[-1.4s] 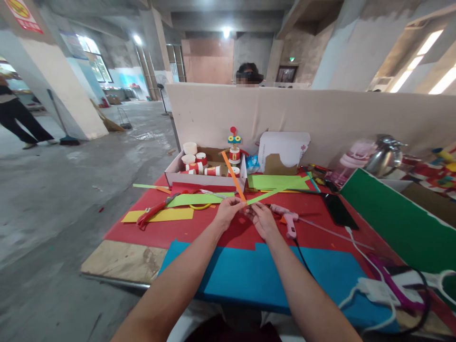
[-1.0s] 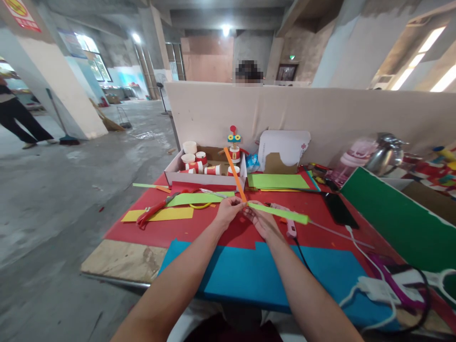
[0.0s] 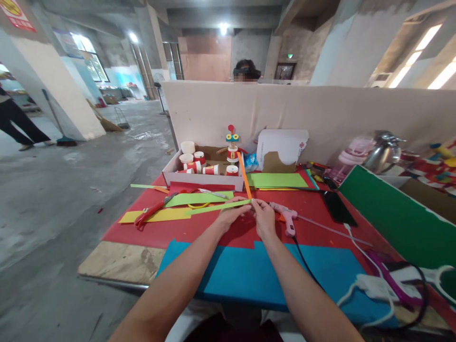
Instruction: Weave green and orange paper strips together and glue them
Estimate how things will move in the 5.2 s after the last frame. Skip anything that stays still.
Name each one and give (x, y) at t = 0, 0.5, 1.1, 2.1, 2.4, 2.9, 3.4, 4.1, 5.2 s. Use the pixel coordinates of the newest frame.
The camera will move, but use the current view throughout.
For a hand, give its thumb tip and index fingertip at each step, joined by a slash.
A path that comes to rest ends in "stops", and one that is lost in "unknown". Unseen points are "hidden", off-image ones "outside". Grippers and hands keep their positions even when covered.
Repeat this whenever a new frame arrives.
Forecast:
orange paper strip: (245, 177) (247, 178) (265, 177) (283, 204) (285, 206) (272, 199) (267, 208) (217, 206) (217, 191)
green paper strip: (222, 206) (218, 203) (221, 184) (242, 172) (242, 171) (240, 174) (243, 173) (244, 171) (264, 174)
left hand: (252, 206)/(249, 203) (246, 202)/(243, 204) (244, 199)/(239, 206) (246, 202)/(243, 205) (246, 202)/(246, 205) (244, 201)/(242, 203) (246, 202)/(242, 205) (246, 203)/(244, 204) (244, 198)/(242, 205)

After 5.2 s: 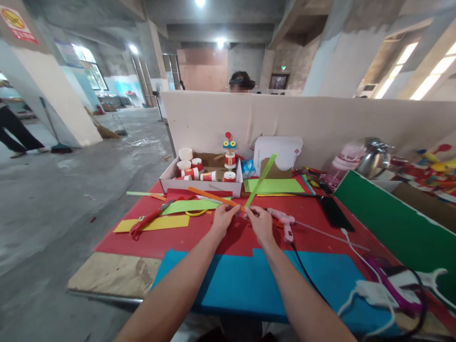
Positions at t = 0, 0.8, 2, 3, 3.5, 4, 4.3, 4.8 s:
orange paper strip: (215, 198) (227, 184) (230, 182) (245, 178) (251, 183) (249, 183) (261, 183) (272, 193)
green paper strip: (261, 181) (276, 191) (222, 225) (212, 203) (213, 201) (213, 200) (225, 191) (230, 184)

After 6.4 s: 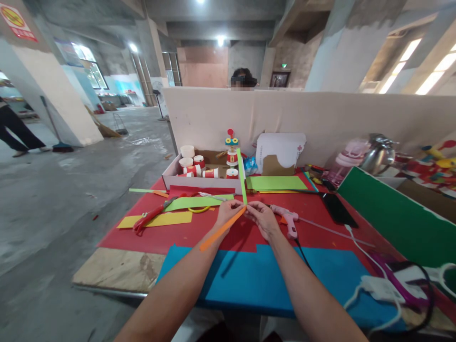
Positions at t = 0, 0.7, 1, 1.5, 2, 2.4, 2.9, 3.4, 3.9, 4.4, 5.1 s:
orange paper strip: (224, 228) (220, 187) (226, 185) (224, 187) (227, 183) (240, 179) (239, 178) (240, 178) (243, 179) stops
green paper strip: (242, 177) (270, 179) (271, 185) (275, 189) (281, 198) (286, 199) (283, 202) (284, 208) (282, 206) (279, 201) (232, 214)

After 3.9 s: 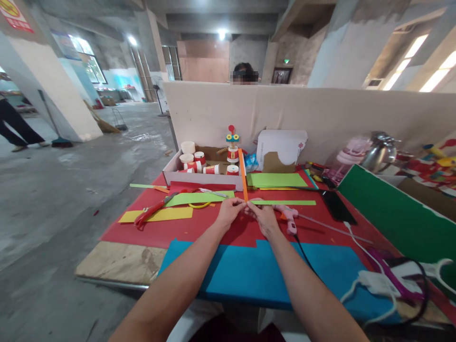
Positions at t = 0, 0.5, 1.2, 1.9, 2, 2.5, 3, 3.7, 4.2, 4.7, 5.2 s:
orange paper strip: (244, 176) (241, 175) (245, 176) (264, 174) (266, 178) (275, 187) (272, 185) (279, 192) (279, 194) (229, 212) (225, 210)
green paper strip: (282, 202) (279, 198) (233, 210) (224, 190) (225, 190) (230, 180) (226, 182) (235, 175) (236, 175) (236, 175) (246, 172)

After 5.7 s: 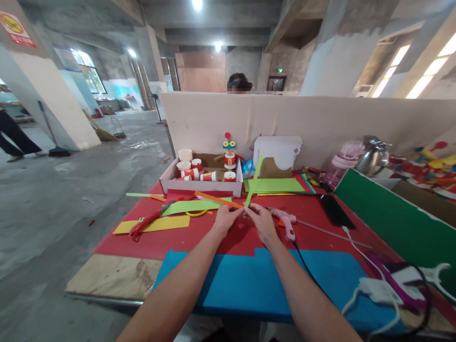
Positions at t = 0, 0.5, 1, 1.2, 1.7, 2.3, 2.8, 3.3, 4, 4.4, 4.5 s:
orange paper strip: (219, 200) (220, 199) (228, 198) (231, 200) (242, 182) (235, 183) (236, 184) (236, 183) (253, 180) (259, 184) (260, 184)
green paper strip: (254, 182) (259, 186) (264, 186) (265, 186) (277, 196) (276, 201) (276, 204) (222, 225) (223, 200) (222, 195) (221, 195)
left hand: (246, 208)/(244, 212) (245, 207)/(243, 212) (228, 194)/(225, 198) (211, 186)/(208, 190) (246, 204)/(243, 205) (247, 207)/(243, 210) (247, 209)/(243, 211) (246, 209)/(243, 210) (250, 210)/(248, 210) (246, 208)/(243, 210) (245, 207)/(243, 210)

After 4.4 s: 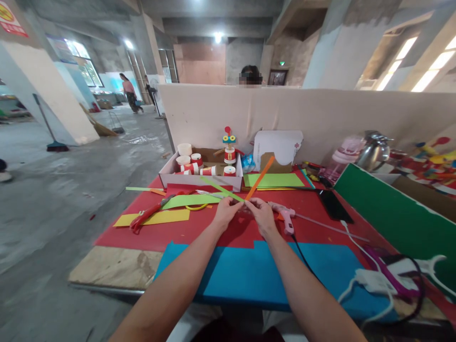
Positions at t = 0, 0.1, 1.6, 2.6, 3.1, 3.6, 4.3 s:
orange paper strip: (259, 179) (260, 179) (272, 190) (273, 200) (274, 200) (273, 201) (267, 194)
green paper strip: (222, 189) (221, 189) (236, 179) (242, 177) (238, 178) (232, 180) (234, 176)
right hand: (245, 201)/(246, 202) (244, 201)/(246, 203) (245, 201)/(248, 203) (244, 201)/(244, 203) (243, 201)/(244, 204) (242, 202)/(243, 204) (253, 196)/(255, 200)

